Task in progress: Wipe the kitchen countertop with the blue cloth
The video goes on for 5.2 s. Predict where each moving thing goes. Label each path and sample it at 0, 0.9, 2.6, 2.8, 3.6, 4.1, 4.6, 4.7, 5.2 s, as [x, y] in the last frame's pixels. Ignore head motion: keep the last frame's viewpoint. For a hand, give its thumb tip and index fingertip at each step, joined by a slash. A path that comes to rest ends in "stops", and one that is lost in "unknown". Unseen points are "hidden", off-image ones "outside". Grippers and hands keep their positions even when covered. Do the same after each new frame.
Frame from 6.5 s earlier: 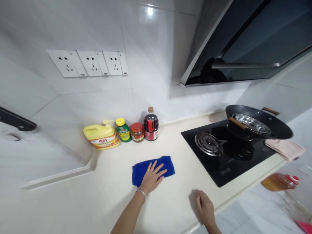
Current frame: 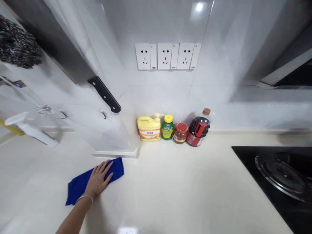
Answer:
blue cloth: [95, 181] [155, 179] outside [82, 222] [192, 200] outside [170, 230] [180, 224] [217, 207]
left hand: [112, 173]/[113, 162] [168, 183]/[169, 168] [100, 225]/[102, 205] [104, 203]/[102, 188] [210, 204]/[207, 186] outside outside/[187, 233] outside outside/[254, 221]

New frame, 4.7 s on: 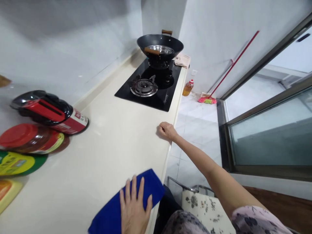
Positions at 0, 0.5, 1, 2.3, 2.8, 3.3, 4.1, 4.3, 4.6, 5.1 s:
blue cloth: [127, 207] [138, 153] [138, 154] [154, 143] [150, 126] [106, 151] [122, 225] [141, 185] [148, 170] outside
left hand: [145, 197]/[142, 180] [155, 145]/[151, 133] [154, 147]/[149, 137] unknown
right hand: [160, 129]/[160, 131] [161, 128]/[162, 131] [160, 128]/[162, 131] [162, 141]/[155, 131] [149, 124]/[146, 118] [103, 152]/[105, 141] [129, 226]/[115, 214] [149, 184]/[137, 174] [142, 183]/[138, 164] outside

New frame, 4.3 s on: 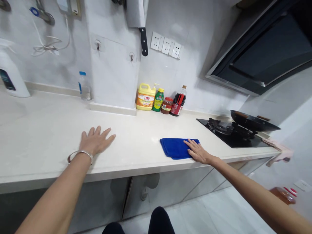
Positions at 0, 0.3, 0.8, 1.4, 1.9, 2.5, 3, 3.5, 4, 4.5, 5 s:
blue cloth: [180, 148] [191, 148] [143, 132] [147, 119] [170, 124] [181, 142] [146, 154] [127, 130] [144, 124] [171, 138] [159, 161]
left hand: [114, 135]/[109, 129] [114, 135]/[109, 129] [112, 136]/[107, 129] [108, 139]/[106, 131] [113, 135]/[107, 129] [115, 136]/[109, 129] [114, 136]/[110, 130] [107, 130]/[109, 131] [107, 132]/[110, 135] [109, 136]/[112, 139] [84, 147]/[79, 154]
right hand: [187, 150]/[184, 141] [183, 146]/[187, 141] [140, 135]/[141, 125] [142, 119]/[145, 115] [164, 123]/[167, 120] [174, 143]/[177, 136] [138, 158]/[145, 143] [117, 133]/[122, 124] [137, 124]/[141, 120] [165, 139]/[168, 133] [148, 164]/[157, 150]

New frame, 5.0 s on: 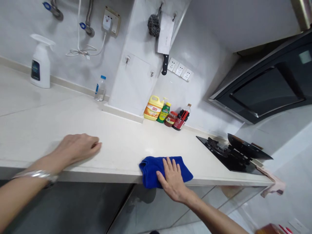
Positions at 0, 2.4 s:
blue cloth: [165, 171] [147, 148]
right hand: [156, 172]/[163, 159] [142, 150]/[141, 141]

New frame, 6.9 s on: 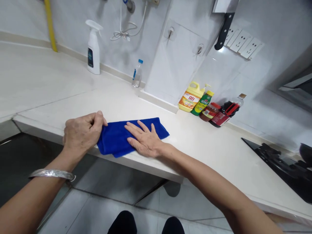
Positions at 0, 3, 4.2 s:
blue cloth: [132, 136] [124, 118] [194, 138]
right hand: [125, 140]/[123, 126] [112, 122]/[117, 112] [184, 136]/[184, 129]

